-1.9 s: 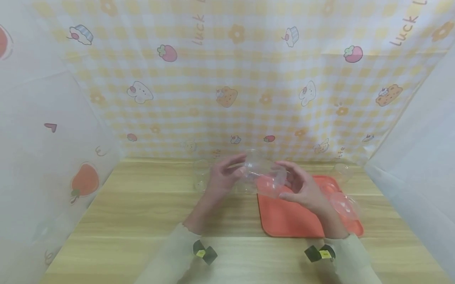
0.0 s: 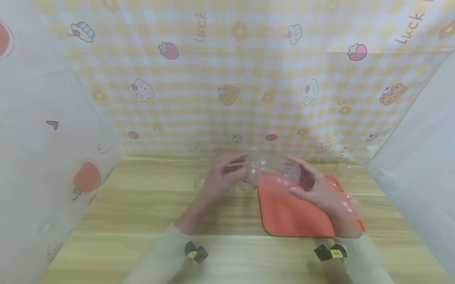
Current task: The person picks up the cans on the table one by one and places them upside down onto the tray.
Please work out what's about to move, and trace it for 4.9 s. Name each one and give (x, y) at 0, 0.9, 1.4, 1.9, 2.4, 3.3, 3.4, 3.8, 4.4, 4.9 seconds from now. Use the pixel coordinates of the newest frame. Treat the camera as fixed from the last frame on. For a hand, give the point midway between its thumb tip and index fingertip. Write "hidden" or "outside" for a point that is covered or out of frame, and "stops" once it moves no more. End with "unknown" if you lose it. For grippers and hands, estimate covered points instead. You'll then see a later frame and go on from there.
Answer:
wide clear plastic can: (278, 174) (290, 171) (295, 172) (296, 173) (295, 174) (296, 175) stops
left hand: (244, 163) (237, 175) (227, 174) (216, 174) (206, 172) (198, 170) (198, 169) (203, 163) stops
right hand: (287, 175) (301, 172) (306, 171) (307, 171) (306, 171) (307, 172) (308, 172) (307, 173) stops

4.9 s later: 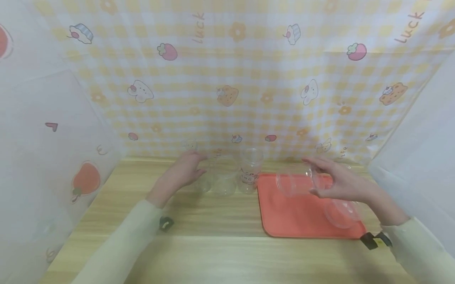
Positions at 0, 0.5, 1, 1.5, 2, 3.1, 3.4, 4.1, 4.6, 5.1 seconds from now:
wide clear plastic can: (297, 178) (300, 178) (304, 178) (307, 179) (309, 180) (311, 183) stops
narrow clear plastic can: (203, 174) (203, 174) (202, 174) (203, 175) (202, 174) (202, 174) (202, 174) (201, 174) (195, 174) (188, 175)
left hand: (204, 165) (204, 165) (203, 166) (204, 167) (204, 167) (205, 169) (204, 167) (204, 166) (196, 165) (185, 161)
right hand: (304, 176) (306, 176) (308, 175) (309, 174) (308, 174) (306, 177) (305, 177) (304, 169) (309, 165) (315, 165)

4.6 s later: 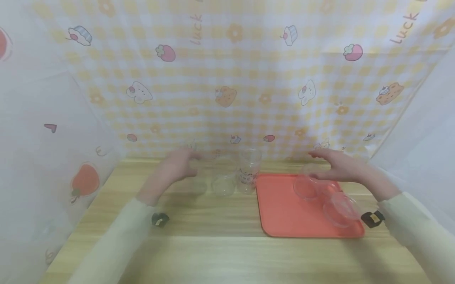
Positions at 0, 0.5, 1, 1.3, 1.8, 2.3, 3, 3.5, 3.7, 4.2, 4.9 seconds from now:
narrow clear plastic can: (194, 174) (186, 175) (183, 176) (181, 178) (180, 182) (182, 186) (189, 188) (193, 190) (197, 189) (207, 188) (212, 187)
left hand: (194, 166) (184, 162) (177, 164) (175, 166) (168, 170) (166, 176) (171, 181) (176, 182) (179, 183) (186, 183) (191, 182)
right hand: (307, 165) (313, 165) (324, 168) (327, 171) (330, 173) (332, 179) (325, 179) (321, 177) (320, 177) (315, 175) (303, 177)

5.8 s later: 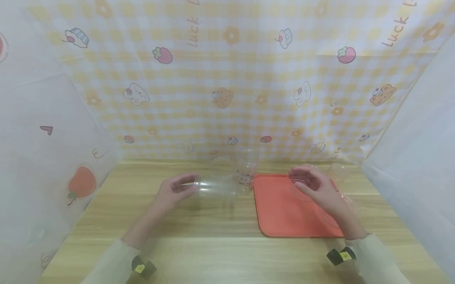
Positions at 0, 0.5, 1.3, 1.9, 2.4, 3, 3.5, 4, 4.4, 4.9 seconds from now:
narrow clear plastic can: (215, 187) (219, 188) (229, 187) (232, 187) (236, 188) (239, 189) (243, 189) (245, 189) (249, 189) (254, 189)
left hand: (193, 183) (198, 183) (206, 183) (209, 183) (213, 184) (217, 185) (221, 185) (221, 187) (218, 187) (214, 184)
right hand: (292, 179) (289, 179) (279, 181) (272, 184) (268, 185) (262, 188) (258, 191) (257, 192) (261, 191) (268, 190)

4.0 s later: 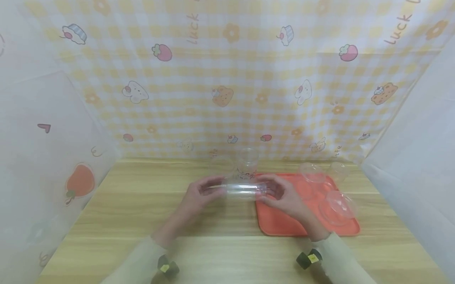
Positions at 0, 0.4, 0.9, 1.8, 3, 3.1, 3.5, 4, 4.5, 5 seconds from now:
narrow clear plastic can: (245, 189) (249, 189) (254, 188) (270, 187) (278, 187) (279, 186) (280, 188) (280, 187) (281, 187) (285, 186)
left hand: (221, 186) (218, 186) (213, 183) (211, 173) (224, 164) (225, 164) (230, 164) stops
right hand: (257, 191) (261, 191) (268, 190) (277, 189) (287, 191) (288, 192) (292, 193) (292, 192) (294, 192) (298, 191)

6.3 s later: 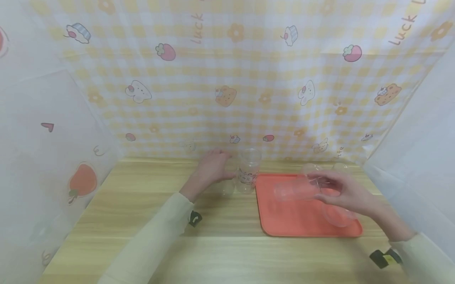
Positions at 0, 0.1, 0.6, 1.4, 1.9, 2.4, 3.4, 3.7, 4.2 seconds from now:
narrow clear plastic can: (297, 189) (298, 189) (304, 191) (315, 198) (319, 203) stops
right hand: (310, 188) (311, 188) (315, 189) (318, 194) (318, 200) (315, 202) (310, 193) (313, 192) (317, 191)

